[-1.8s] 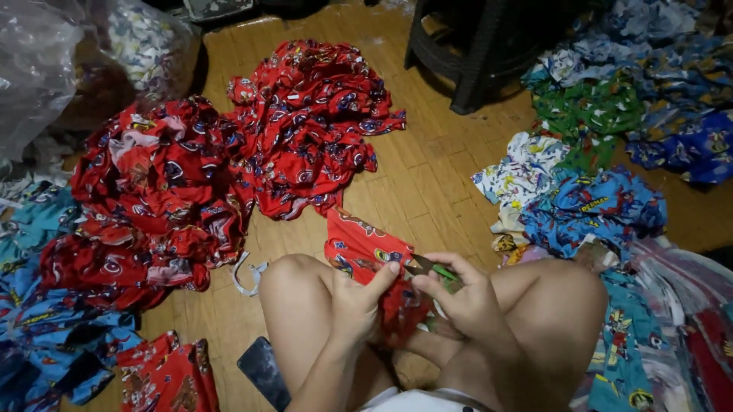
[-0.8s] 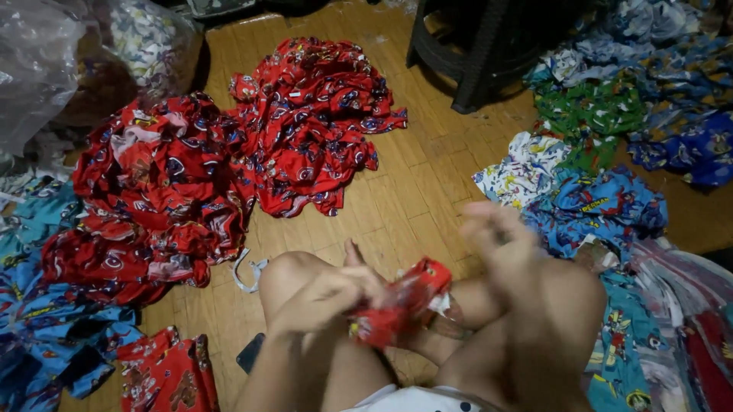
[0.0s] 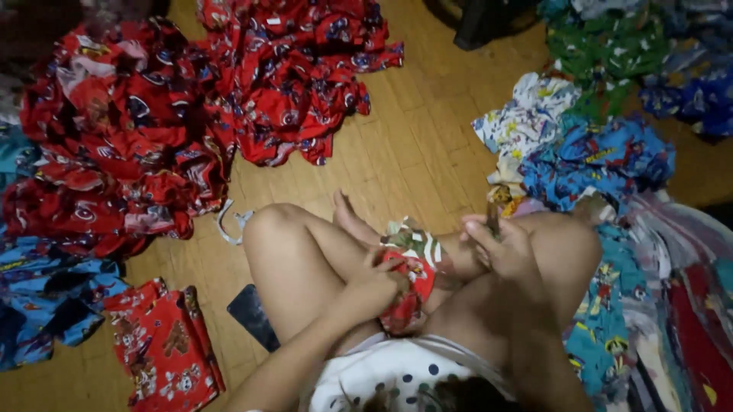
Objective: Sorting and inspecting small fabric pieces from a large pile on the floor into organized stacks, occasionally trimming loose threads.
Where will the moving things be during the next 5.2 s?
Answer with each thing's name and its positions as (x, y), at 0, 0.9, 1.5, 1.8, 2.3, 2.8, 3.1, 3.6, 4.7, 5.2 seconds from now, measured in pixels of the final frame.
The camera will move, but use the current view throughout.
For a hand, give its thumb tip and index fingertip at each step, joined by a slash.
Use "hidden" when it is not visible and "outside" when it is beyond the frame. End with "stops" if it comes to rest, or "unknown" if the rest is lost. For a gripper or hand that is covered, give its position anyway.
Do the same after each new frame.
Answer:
green thread snips: (494, 220) (397, 258) (413, 226) (395, 229) (412, 242) (415, 242) (419, 244) (415, 251) (403, 223) (379, 217)
small red cartoon-print shirt: (405, 288) (309, 268) (351, 257) (361, 277) (331, 244) (347, 250) (339, 244) (345, 244) (299, 254) (288, 244)
left hand: (405, 287)/(404, 285) (315, 262)/(315, 258) (320, 265)/(323, 256) (329, 255)/(334, 225) (349, 244)/(329, 204) (364, 254)/(354, 225) (361, 253)/(351, 242) (372, 260)/(354, 234) (243, 281)/(227, 273) (217, 299)/(228, 281)
right hand: (470, 220)/(465, 214) (368, 261)/(365, 253) (395, 227)/(389, 215) (390, 237)/(386, 217) (406, 257)/(402, 223) (408, 257)/(405, 223) (411, 262)/(409, 229) (397, 272)/(399, 241) (380, 234)/(386, 223) (368, 234)/(367, 223)

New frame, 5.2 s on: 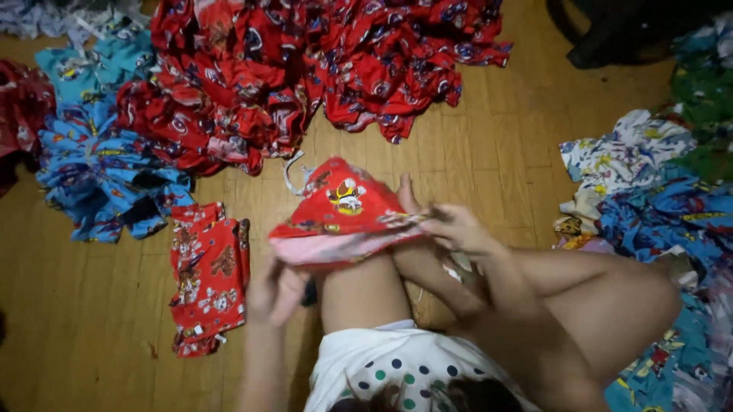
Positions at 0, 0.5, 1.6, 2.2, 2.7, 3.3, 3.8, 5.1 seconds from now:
green thread snips: (439, 214) hidden hidden hidden hidden hidden hidden (548, 199)
small red cartoon-print shirt: (344, 215) (563, 53) (479, 172) stops
red cartoon-print garment: hidden hidden hidden hidden outside outside (338, 22) (390, 273)
left hand: (273, 244)/(286, 231) (356, 81)/(352, 64) (422, 179)/(418, 173) (460, 134)/(460, 111) (376, 32)/(364, 32) outside outside (260, 255)/(282, 257)
right hand: (424, 228)/(424, 217) (658, 175)/(661, 149) (553, 211)/(558, 221) (567, 171)/(565, 163) (555, 151)/(570, 162) (558, 161)/(575, 164) (585, 166)/(589, 156) (520, 211)/(518, 197)

